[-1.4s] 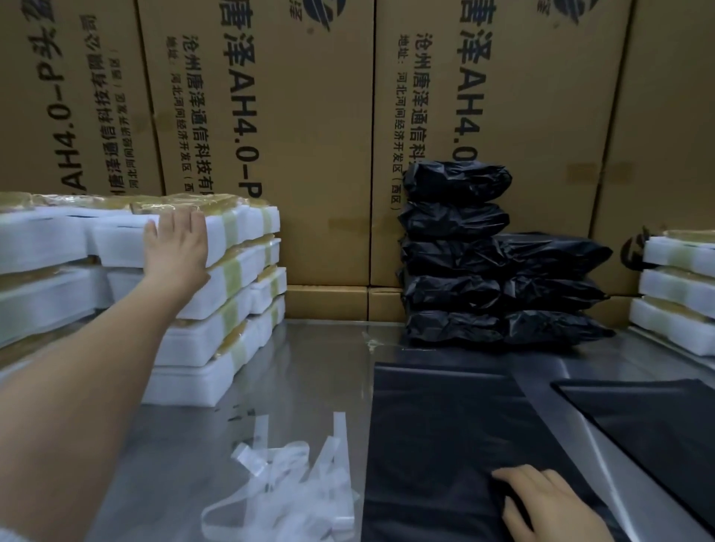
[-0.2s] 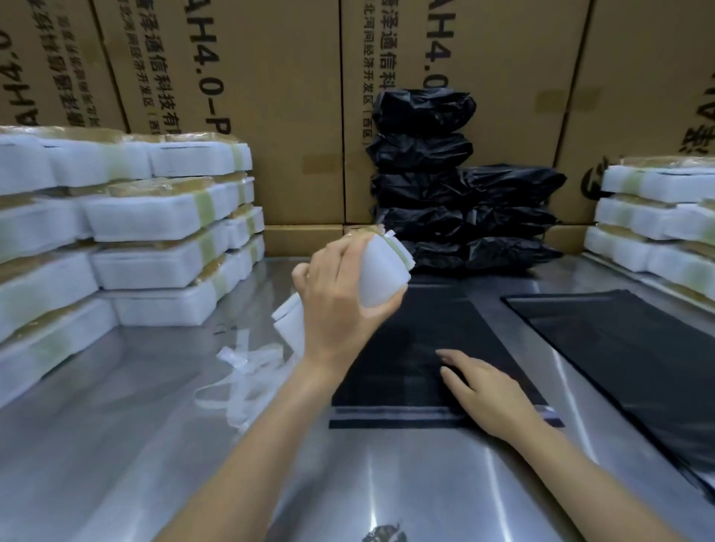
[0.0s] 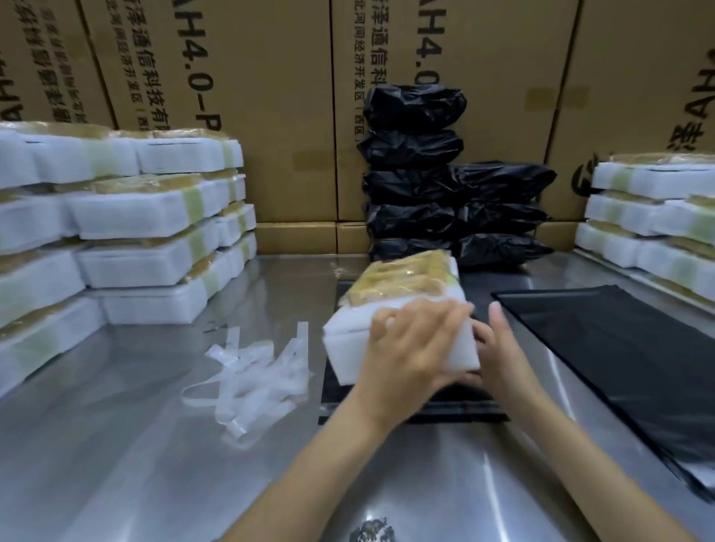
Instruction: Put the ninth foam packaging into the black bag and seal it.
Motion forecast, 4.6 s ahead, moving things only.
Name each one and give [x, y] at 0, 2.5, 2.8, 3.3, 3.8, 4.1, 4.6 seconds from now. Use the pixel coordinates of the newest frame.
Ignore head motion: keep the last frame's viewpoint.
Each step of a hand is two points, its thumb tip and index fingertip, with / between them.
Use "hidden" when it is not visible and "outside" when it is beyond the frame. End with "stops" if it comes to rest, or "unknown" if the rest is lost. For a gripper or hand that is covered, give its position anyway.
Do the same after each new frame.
white foam package with wooden frame: [400, 313] [489, 391] [489, 402] [495, 396] [503, 391] [490, 399] [501, 377]
black plastic mailer bag: [408, 374] [365, 334] [362, 340] [367, 344] [431, 332] [441, 321] [504, 310]
left hand: [471, 343]/[463, 302] [381, 290]/[383, 294] [402, 289]/[404, 289] [425, 306]/[431, 308] [467, 309]/[472, 306] [494, 305]/[509, 296] [483, 309]/[482, 282]
right hand: [479, 303]/[438, 317] [530, 364]/[555, 391] [540, 373]/[579, 399] [538, 372]/[568, 398] [547, 359]/[554, 383] [533, 372]/[532, 386] [559, 354]/[526, 358]

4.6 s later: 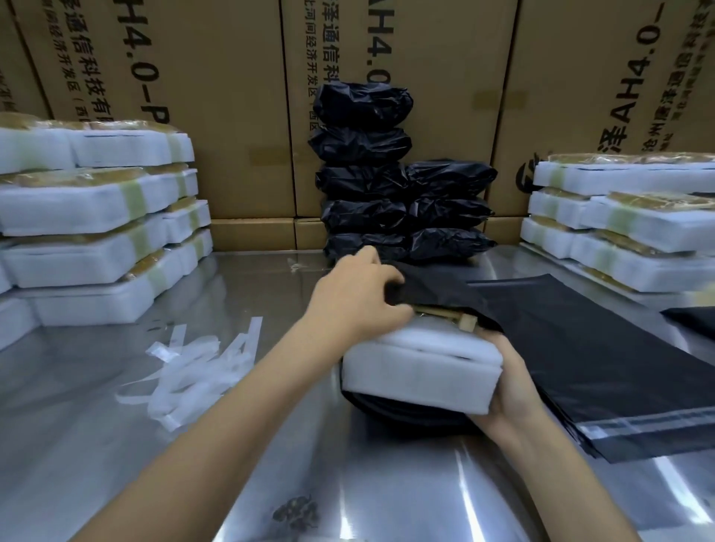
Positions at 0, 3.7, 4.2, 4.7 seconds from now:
black plastic mailer bag: [425, 296] [383, 321] stops
left hand: [407, 296]/[409, 271] [284, 358]/[303, 323] [307, 362]/[294, 330] [312, 364]/[323, 331]

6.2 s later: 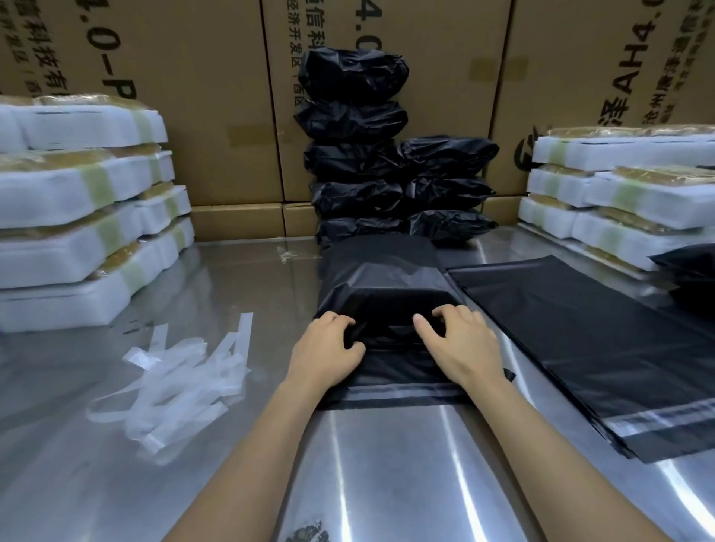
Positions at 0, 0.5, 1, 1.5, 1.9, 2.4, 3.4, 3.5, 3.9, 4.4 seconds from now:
left hand: [358, 336]/[352, 315] [340, 323]/[350, 305] [333, 334]/[329, 314] [316, 329]/[326, 323] [318, 348]/[336, 329] [306, 350]/[325, 329] [360, 327]/[339, 324] [353, 326]/[332, 327] [326, 325]/[319, 328] [326, 376]/[302, 385]
right hand: [417, 314]/[431, 311] [420, 319]/[420, 305] [464, 333]/[453, 315] [495, 340]/[468, 319] [495, 344]/[467, 317] [489, 344]/[468, 320] [451, 327]/[459, 324] [451, 330]/[463, 327] [443, 330]/[459, 319] [333, 358]/[330, 360]

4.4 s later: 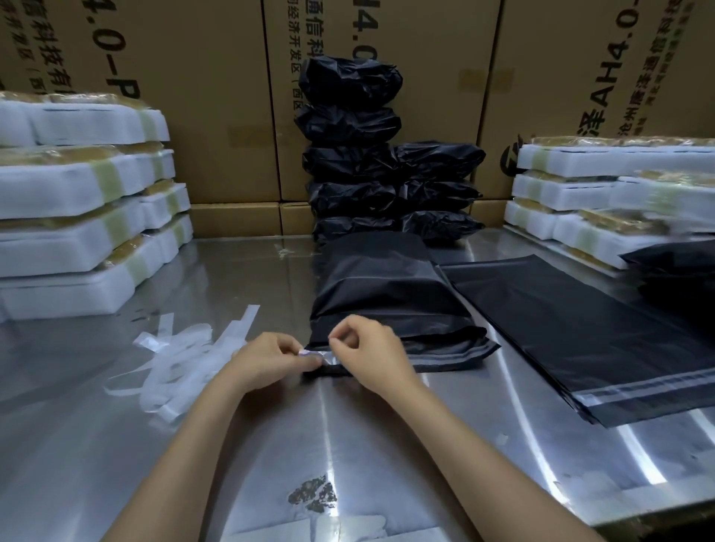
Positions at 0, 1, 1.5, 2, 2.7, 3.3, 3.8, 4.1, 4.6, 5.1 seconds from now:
translucent adhesive backing strip: [402, 360] [403, 354] [391, 338] [436, 360] [577, 346] [450, 331] [314, 306] [263, 329] stops
left hand: [325, 357]/[303, 366] [319, 352]/[322, 359] [309, 358]/[308, 367] [309, 364]/[308, 374] [310, 372]/[304, 381] [435, 347]/[417, 260] [307, 282]/[312, 273] [240, 310]/[249, 278] [306, 325]/[335, 303] [320, 317]/[336, 307]
right hand: [332, 339]/[330, 342] [326, 330]/[334, 349] [411, 313]/[403, 321] [410, 343]/[453, 377] [568, 315]/[591, 343] [438, 281]/[440, 299] [385, 277]/[352, 298] [473, 281]/[462, 270] [491, 328]/[463, 300] [466, 320]/[446, 301]

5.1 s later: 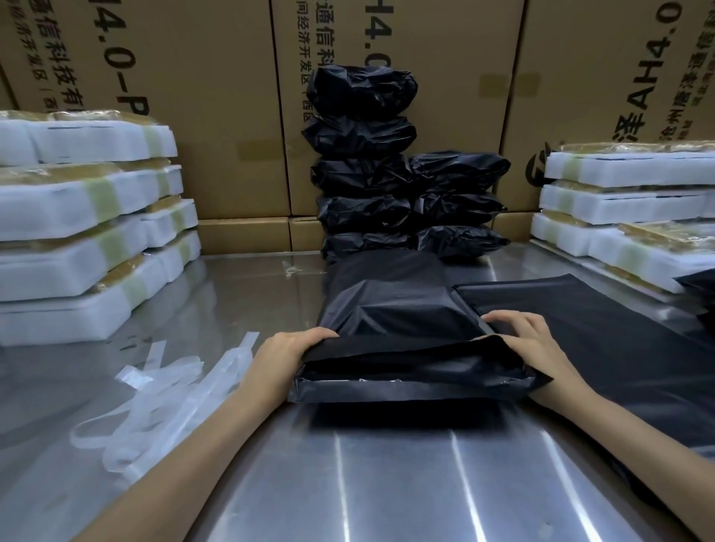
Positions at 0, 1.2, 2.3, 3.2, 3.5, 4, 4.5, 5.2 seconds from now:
black plastic mailer bag: [402, 330] [404, 347] [393, 331] [406, 331] [409, 329] [409, 335] [412, 361] [408, 359]
left hand: [321, 350]/[340, 339] [310, 325]/[335, 333] [298, 270]/[294, 286] [340, 316]/[331, 328] [341, 317]/[338, 320] [331, 330]/[341, 311] [317, 404]/[337, 371] [356, 284]/[340, 284]
right hand: [491, 357]/[467, 335] [497, 338]/[514, 308] [493, 266]/[488, 273] [457, 317]/[476, 327] [454, 319]/[472, 324] [458, 329]/[467, 340] [481, 359]/[479, 369] [434, 292]/[426, 291]

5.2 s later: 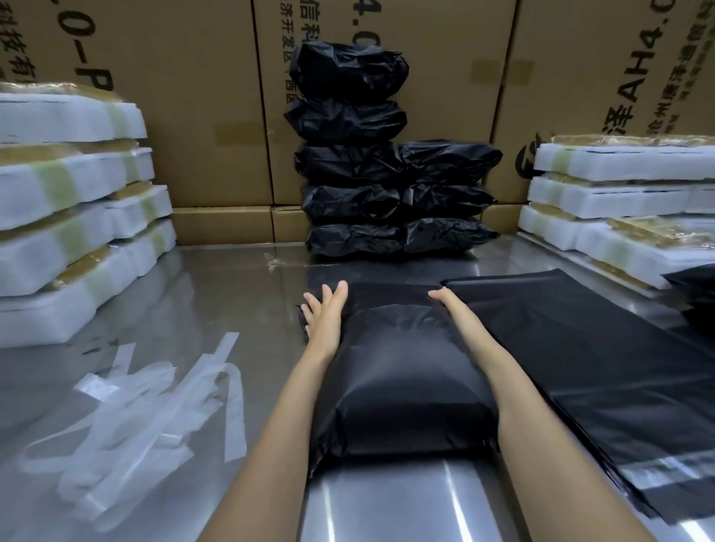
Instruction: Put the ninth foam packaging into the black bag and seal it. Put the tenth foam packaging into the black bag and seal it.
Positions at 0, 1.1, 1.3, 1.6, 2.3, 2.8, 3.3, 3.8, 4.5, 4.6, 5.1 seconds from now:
black plastic mailer bag: [402, 369] [397, 374] [397, 369] [400, 367] [421, 346] [454, 238] [488, 83] [452, 120] [446, 116] stops
left hand: [343, 282]/[326, 281] [418, 321]/[376, 265] [415, 330]/[378, 270] [391, 305]/[369, 271] [370, 264]/[358, 282] [342, 264]/[353, 267] [349, 260]/[360, 255] [363, 259]/[367, 253] [359, 251]/[366, 247] [363, 254]/[368, 250] [377, 306]/[386, 297]
right hand: [426, 290]/[417, 289] [428, 296]/[410, 309] [426, 298]/[411, 307] [427, 296]/[413, 304] [431, 269]/[429, 271] [438, 215]/[448, 184] [466, 115]/[475, 49] [438, 143]/[435, 90] [408, 162]/[418, 132] [397, 194]/[407, 166] [406, 309]/[422, 289]

